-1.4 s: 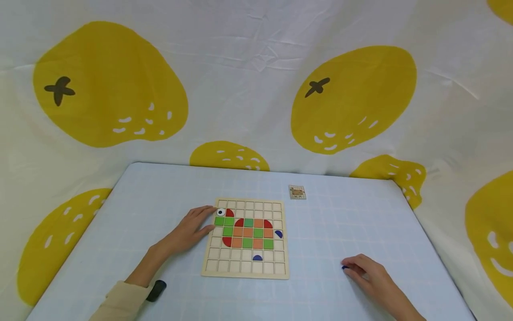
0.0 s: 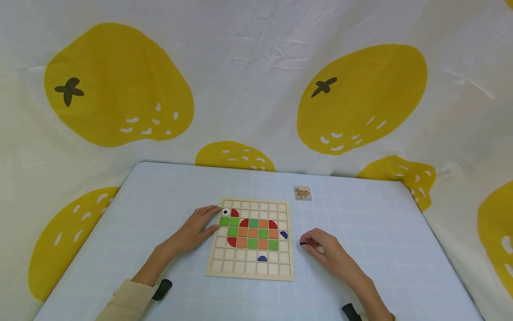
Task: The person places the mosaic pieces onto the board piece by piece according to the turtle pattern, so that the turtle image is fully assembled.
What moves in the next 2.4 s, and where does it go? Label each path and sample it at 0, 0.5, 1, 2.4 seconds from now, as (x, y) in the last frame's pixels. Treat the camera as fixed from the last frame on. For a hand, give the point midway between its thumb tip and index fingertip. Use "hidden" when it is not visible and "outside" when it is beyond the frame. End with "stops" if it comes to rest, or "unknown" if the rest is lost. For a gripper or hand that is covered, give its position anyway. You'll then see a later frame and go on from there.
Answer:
blue semicircle mosaic piece: (303, 243) (281, 240) (262, 240) (239, 256)
right hand: (302, 248) (280, 244) (259, 245) (236, 259)

